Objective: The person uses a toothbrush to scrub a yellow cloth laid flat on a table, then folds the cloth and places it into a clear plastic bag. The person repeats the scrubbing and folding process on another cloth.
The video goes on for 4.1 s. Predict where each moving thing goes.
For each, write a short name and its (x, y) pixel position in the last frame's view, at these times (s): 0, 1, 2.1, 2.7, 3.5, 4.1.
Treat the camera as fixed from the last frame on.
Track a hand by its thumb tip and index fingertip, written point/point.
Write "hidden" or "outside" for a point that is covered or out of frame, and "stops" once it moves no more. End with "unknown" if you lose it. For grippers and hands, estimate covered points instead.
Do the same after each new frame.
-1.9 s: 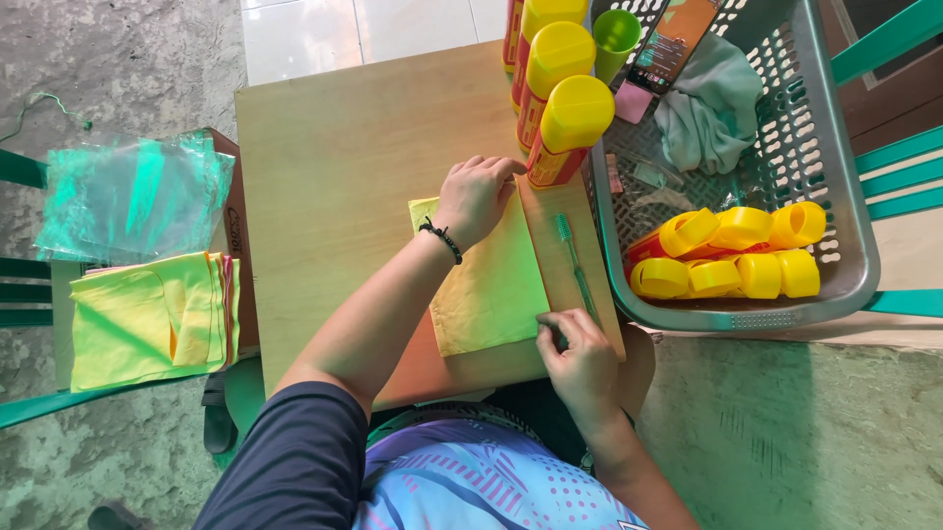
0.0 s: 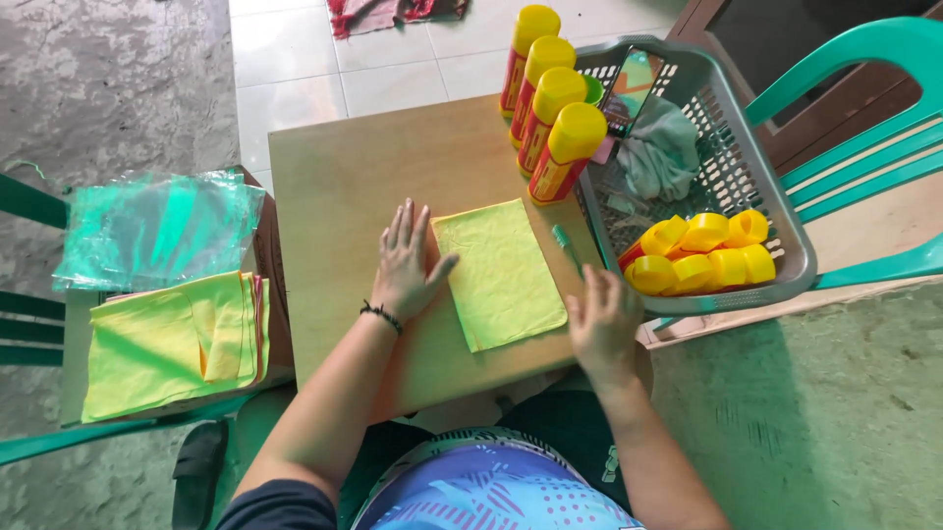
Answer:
green toothbrush: (582, 272) (526, 250) (553, 267) (561, 277) (498, 299) (519, 296)
left hand: (459, 253)/(427, 210) (474, 286)/(442, 236) (468, 297)/(450, 250) stops
right hand: (566, 299)/(578, 267) (535, 281)/(519, 248) (557, 305)/(550, 268) (568, 311)/(564, 279) (514, 329)/(501, 298) (531, 330)/(523, 298)

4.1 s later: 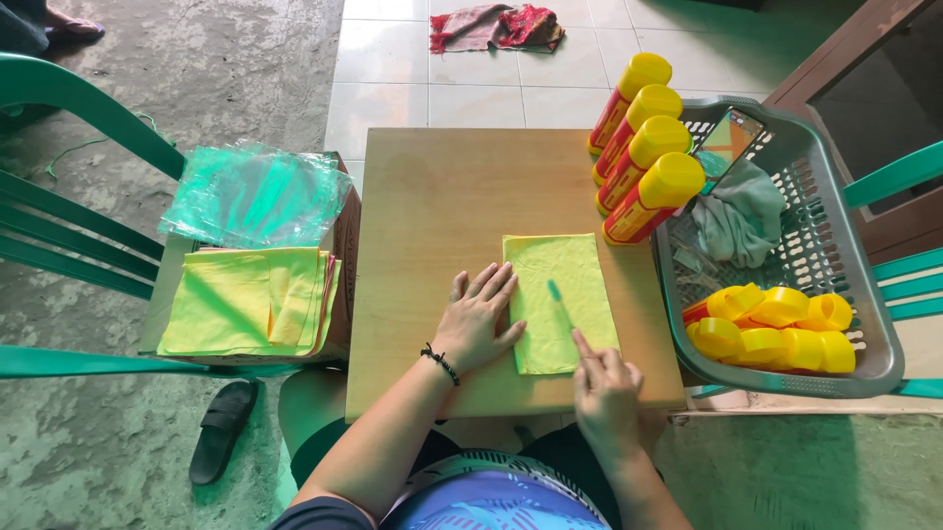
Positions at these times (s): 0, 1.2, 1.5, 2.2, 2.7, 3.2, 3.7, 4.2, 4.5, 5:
green toothbrush: (575, 331) (634, 338) (554, 353) (573, 356) (558, 365) (564, 373) (576, 367) (609, 361) (583, 373) (569, 387)
left hand: (525, 324)/(516, 276) (531, 346)/(523, 296) (530, 348)/(522, 296) (528, 352)/(521, 299) (530, 355)/(522, 297) stops
right hand: (579, 368)/(578, 334) (631, 377)/(635, 341) (568, 393)/(562, 356) (583, 397)/(580, 360) (571, 404)/(566, 367) (578, 414)/(575, 374) (588, 416)/(582, 376) (612, 409)/(611, 369) (597, 419)/(590, 380) (583, 433)/(576, 389)

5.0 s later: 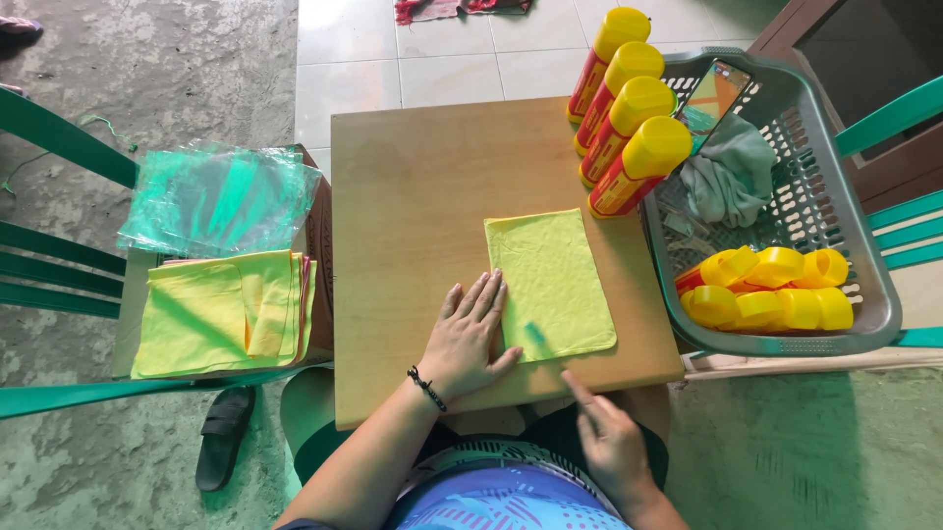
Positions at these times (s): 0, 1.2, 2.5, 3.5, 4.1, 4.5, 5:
green toothbrush: (563, 371) (556, 271) (601, 260) (587, 276) (570, 298) (573, 308) (630, 299)
left hand: (522, 349)/(506, 282) (479, 257)/(487, 206) (504, 270)/(500, 230) (503, 269)/(498, 230) (519, 322)/(507, 275) stops
right hand: (581, 416)/(571, 373) (572, 293)/(560, 271) (609, 292)/(601, 261) (600, 308)/(584, 275) (587, 338)/(568, 299) (593, 349)/(575, 310) (639, 343)/(627, 303)

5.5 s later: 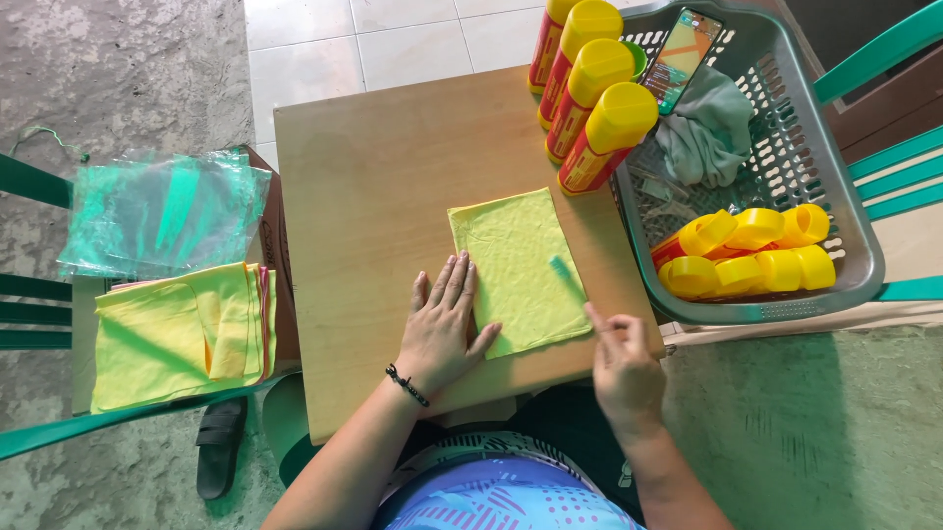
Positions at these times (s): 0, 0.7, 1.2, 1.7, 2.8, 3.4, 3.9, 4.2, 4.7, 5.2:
green toothbrush: (585, 303) (603, 291) (588, 270) (514, 261) (578, 255) (605, 289) (597, 300) (613, 277) stops
left hand: (501, 329)/(473, 266) (510, 335)/(473, 264) (511, 344)/(474, 267) (448, 264)/(450, 206) (470, 267)/(464, 218) (497, 333)/(470, 261) (503, 365)/(484, 292) (503, 365)/(483, 291) (415, 322)/(386, 269) (252, 269)/(212, 235)
right hand: (602, 347)/(582, 308) (614, 330)/(606, 295) (602, 312)/(588, 275) (534, 278)/(521, 259) (592, 291)/(574, 255) (610, 333)/(596, 291) (612, 339)/(599, 300) (621, 313)/(617, 277) (438, 381)/(417, 342) (291, 281)/(277, 233)

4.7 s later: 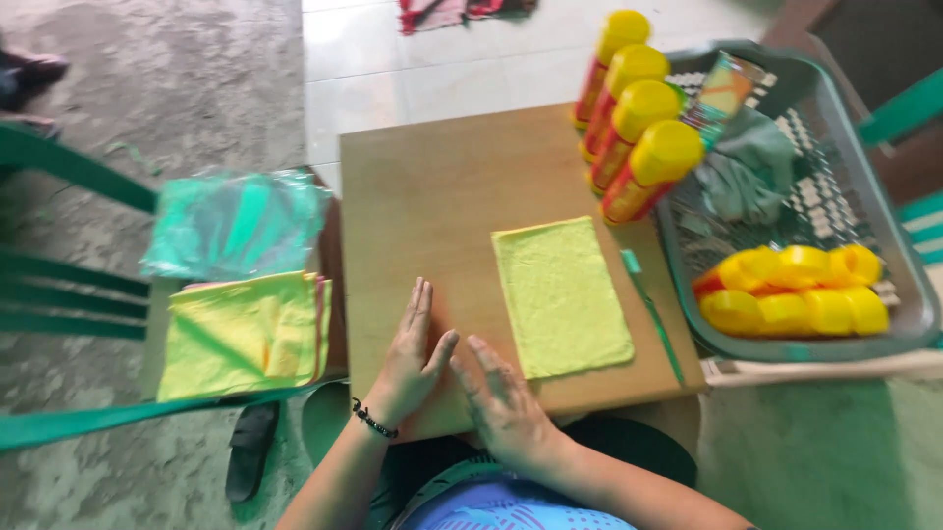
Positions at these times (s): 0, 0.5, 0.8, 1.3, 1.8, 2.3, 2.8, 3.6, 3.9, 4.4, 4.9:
folded yellow cloth: (561, 296) (561, 296) (561, 296) (561, 296) (561, 296) (561, 296) (561, 296) (561, 296) (556, 299) (557, 300) (518, 317)
clear plastic bag: (237, 225) (237, 225) (237, 225) (225, 223) (247, 198) (375, 247) (445, 310) (442, 333) stops
left hand: (454, 339)/(430, 287) (307, 281)/(275, 248) (283, 251)/(263, 222) (280, 247)/(256, 235) (271, 245)/(238, 219) (376, 311)/(375, 271) (464, 351)/(444, 301) (536, 338)/(499, 292) (537, 328)/(509, 291) (531, 324)/(522, 274) (463, 334)/(475, 269)
right hand: (472, 398)/(456, 357) (339, 294)/(331, 248) (334, 265)/(296, 229) (325, 254)/(292, 225) (351, 206)/(342, 169) (453, 286)/(465, 247) (498, 359)/(513, 307) (611, 308)/(616, 292) (596, 307)/(603, 291) (601, 312)/(588, 275) (571, 346)/(556, 296)

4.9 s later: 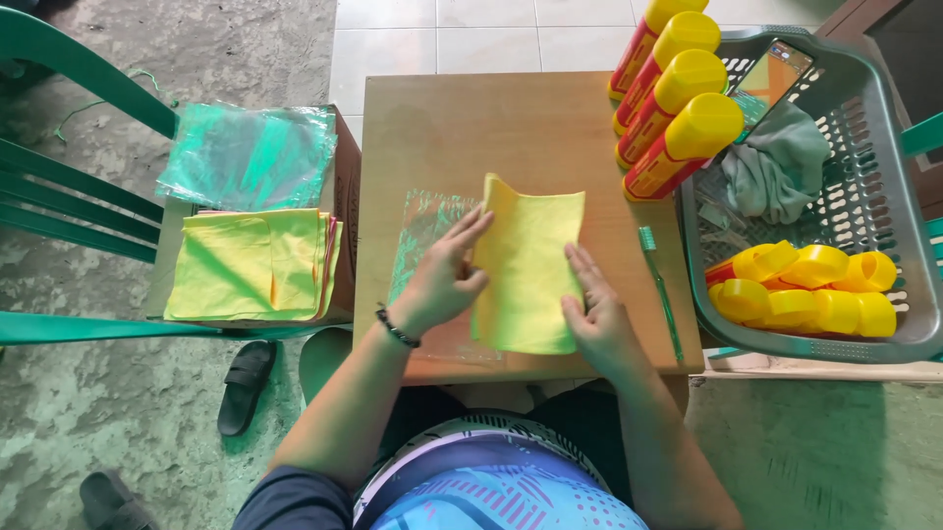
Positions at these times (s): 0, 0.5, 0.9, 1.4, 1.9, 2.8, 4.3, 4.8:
folded yellow cloth: (529, 268) (453, 279) (452, 279) (456, 282) (491, 281) (508, 278) stops
left hand: (472, 280)/(492, 216) (401, 290)/(417, 231) (408, 287)/(415, 233) (416, 274)/(403, 235) (453, 286)/(435, 232) (490, 228)/(495, 213) (476, 255)/(478, 224) (485, 264)/(460, 221)
right hand: (577, 306)/(569, 255) (491, 315)/(490, 261) (480, 327)/(493, 272) (494, 314)/(507, 267) (527, 306)/(545, 259) (454, 377)/(456, 299) (500, 279)/(497, 237) (528, 285)/(571, 238)

